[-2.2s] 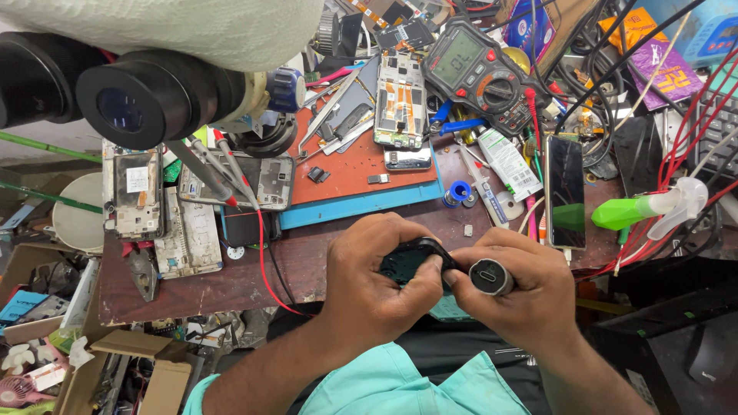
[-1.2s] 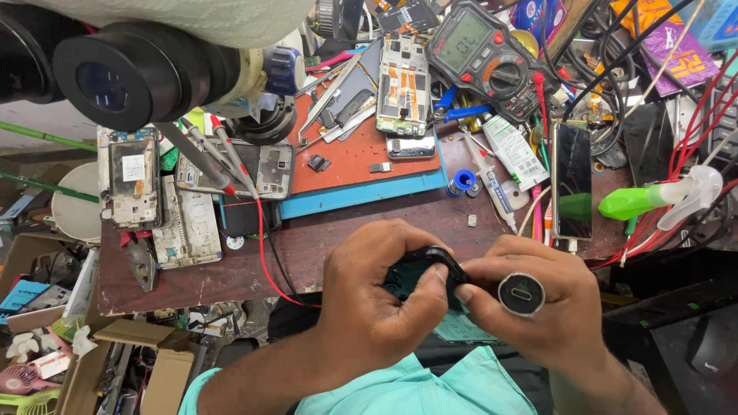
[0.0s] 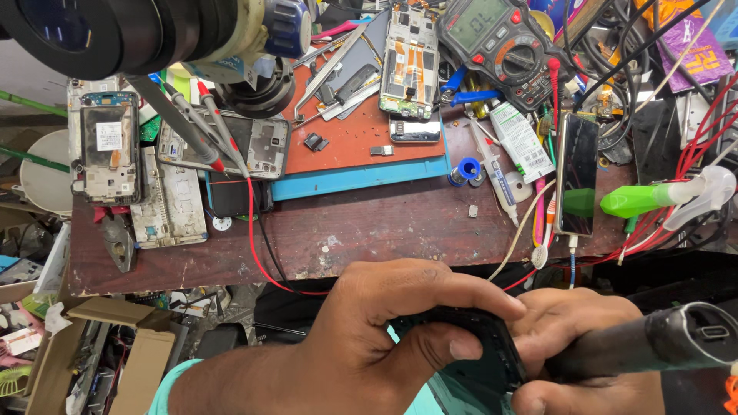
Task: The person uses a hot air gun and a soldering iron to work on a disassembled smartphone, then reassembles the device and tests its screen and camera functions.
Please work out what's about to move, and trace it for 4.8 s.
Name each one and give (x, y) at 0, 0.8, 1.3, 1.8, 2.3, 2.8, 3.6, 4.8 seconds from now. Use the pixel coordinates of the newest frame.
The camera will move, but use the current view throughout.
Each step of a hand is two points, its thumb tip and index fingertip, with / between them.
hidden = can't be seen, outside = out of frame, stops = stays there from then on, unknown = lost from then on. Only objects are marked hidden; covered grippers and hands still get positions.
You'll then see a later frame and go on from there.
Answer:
black smartphone without back cover: (470, 371) (499, 366) (486, 375) (488, 350) (482, 329) (475, 308) (468, 303) (423, 310)
grey electric screwdriver: (628, 346) (611, 407) (594, 281) (632, 339) (611, 366) (602, 341) (593, 325) (533, 288)
left hand: (481, 341)/(503, 308) (486, 359)/(506, 347) (445, 323)/(468, 248) (469, 330)/(501, 267) (482, 356)/(529, 325) (502, 359)/(556, 346) (499, 357)/(579, 374) (431, 263)/(397, 154)
right hand: (526, 404)/(521, 354) (514, 408)/(524, 364) (520, 340)/(511, 321) (520, 366)/(521, 331) (506, 352)/(503, 303) (513, 344)/(502, 289) (498, 314)/(501, 292) (477, 324)/(472, 285)

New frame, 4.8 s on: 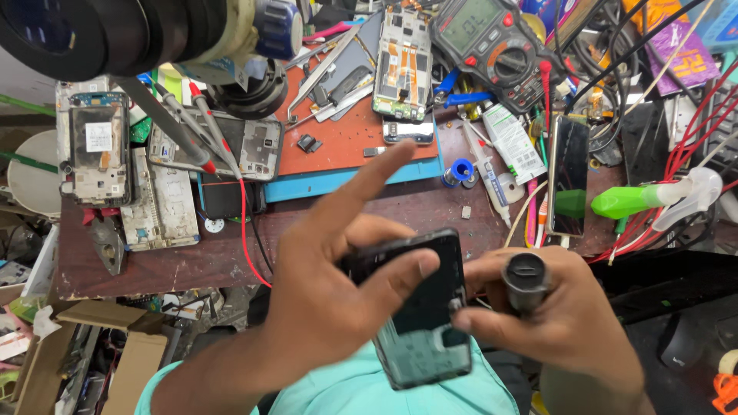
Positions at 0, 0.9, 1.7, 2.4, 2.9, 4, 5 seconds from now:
black smartphone without back cover: (415, 311) (391, 207) (448, 236) (446, 239) (420, 216) (405, 207) (404, 206)
grey electric screwdriver: (524, 288) (521, 165) (579, 179) (612, 195) (633, 177) (586, 301) (554, 303)
left hand: (422, 265)/(389, 157) (404, 171)/(400, 167) (480, 251)/(474, 226) (474, 241)/(468, 229) (441, 200)/(436, 194) (423, 202)/(383, 122) (419, 205)/(393, 158)
right hand: (469, 325)/(464, 286) (504, 149)/(505, 167) (615, 160)/(596, 145) (660, 185)/(641, 166) (638, 200)/(664, 130) (571, 312)/(686, 299) (525, 290)/(643, 310)

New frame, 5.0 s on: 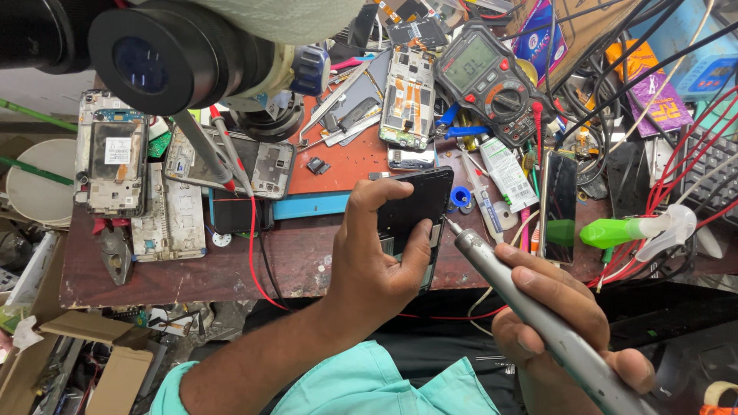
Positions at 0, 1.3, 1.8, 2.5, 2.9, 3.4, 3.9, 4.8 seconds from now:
black smartphone without back cover: (409, 231) (397, 225) (419, 270) (415, 266) (418, 265) (402, 233) stops
grey electric screwdriver: (548, 325) (598, 276) (610, 243) (597, 243) (599, 242) (539, 214) (529, 207) (533, 208)
left hand: (422, 230)/(401, 186) (409, 208)/(382, 167) (436, 245)/(417, 189) (437, 244)/(422, 186) (437, 246)/(423, 186) (409, 210)/(384, 170) (406, 206)/(387, 170) (408, 209)/(390, 171)
right hand: (521, 313)/(627, 333) (579, 298)/(650, 251) (666, 281)/(643, 235) (645, 278)/(632, 236) (647, 271)/(632, 231) (528, 221)/(554, 190) (521, 213)/(552, 187) (527, 210)/(568, 190)

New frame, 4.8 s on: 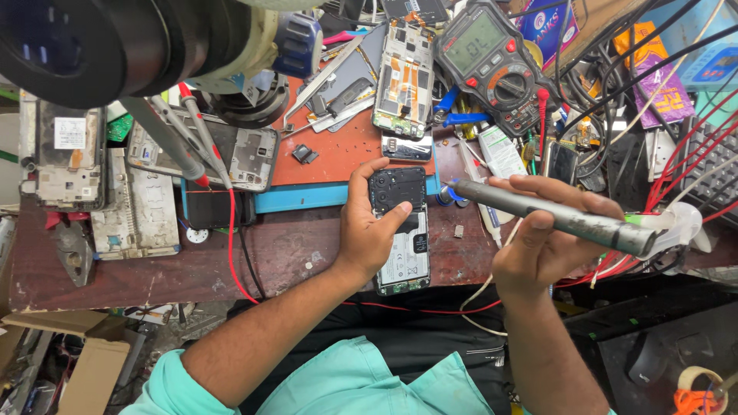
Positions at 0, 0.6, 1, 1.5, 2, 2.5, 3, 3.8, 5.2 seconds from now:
black smartphone without back cover: (400, 229) (391, 251) (376, 281) (378, 276) (395, 259) (398, 257) (398, 256) (397, 251) (401, 234)
grey electric screwdriver: (548, 214) (581, 198) (482, 218) (473, 213) (480, 220) (541, 223) (548, 208) (544, 209) (538, 243)
left hand: (407, 206)/(388, 164) (401, 214)/(404, 170) (425, 261)/(431, 236) (421, 259)/(430, 221) (426, 225)/(428, 222) (426, 232)/(428, 226) (427, 230)/(422, 226) (419, 214)/(416, 215) (412, 223)/(395, 149)
right hand: (543, 218)/(586, 196) (573, 185)/(598, 174) (477, 244)/(494, 226) (466, 234)/(478, 214) (436, 220)/(466, 218) (588, 178)/(564, 175) (622, 193)/(609, 186) (603, 199)/(596, 191) (512, 239)/(639, 235)

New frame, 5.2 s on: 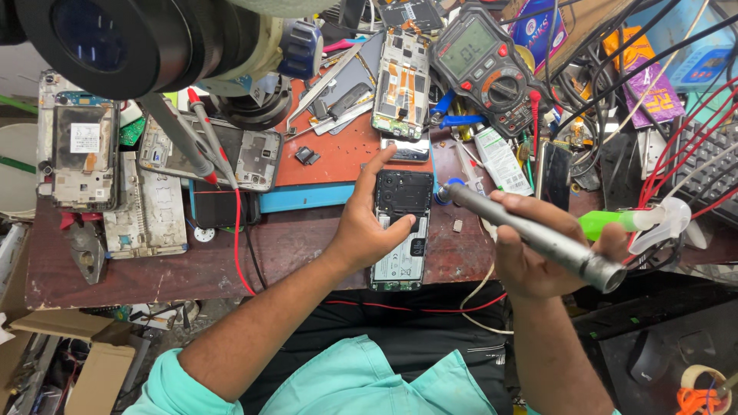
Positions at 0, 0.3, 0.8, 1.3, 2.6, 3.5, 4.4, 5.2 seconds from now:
black smartphone without back cover: (400, 229) (400, 231) (401, 231) (401, 232) (399, 233) (395, 221) (434, 211) (420, 190)
grey electric screwdriver: (528, 233) (520, 227) (524, 223) (514, 224) (504, 221) (474, 172) stops
left hand: (410, 219)/(393, 148) (411, 218)/(393, 149) (411, 219)/(394, 150) (411, 221)/(395, 151) (410, 224)/(392, 152) (397, 196)/(400, 163) (444, 223)/(411, 133) (402, 203)/(391, 138)
right hand: (504, 231)/(620, 222) (495, 222)/(607, 213) (500, 220)/(615, 208) (486, 218)/(597, 202) (470, 218)/(519, 191) (479, 157)/(504, 127) (472, 212)/(419, 197) (435, 205)/(417, 184)

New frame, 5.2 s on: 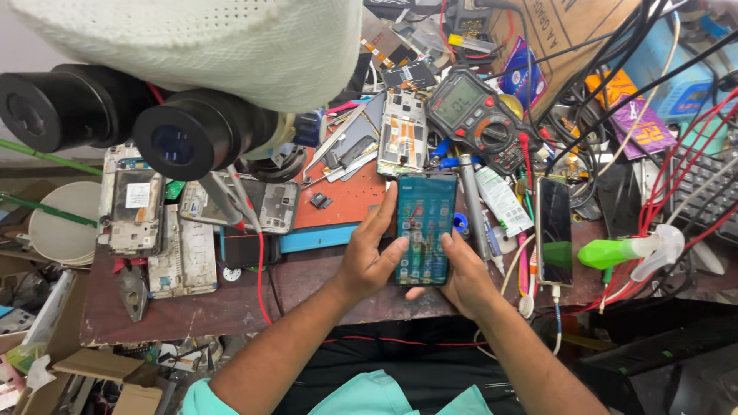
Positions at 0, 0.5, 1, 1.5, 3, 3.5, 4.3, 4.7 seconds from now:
left hand: (406, 242)/(392, 184) (397, 256)/(391, 186) (399, 260)/(391, 188) (396, 258)/(391, 188) (400, 256)/(388, 187) (392, 259)/(389, 187) stops
right hand: (439, 243)/(422, 224) (436, 249)/(424, 221) (428, 263)/(424, 224) (421, 269)/(423, 225) (422, 268)/(424, 222) (428, 264)/(425, 224) (435, 251)/(424, 224) (425, 268)/(425, 225)

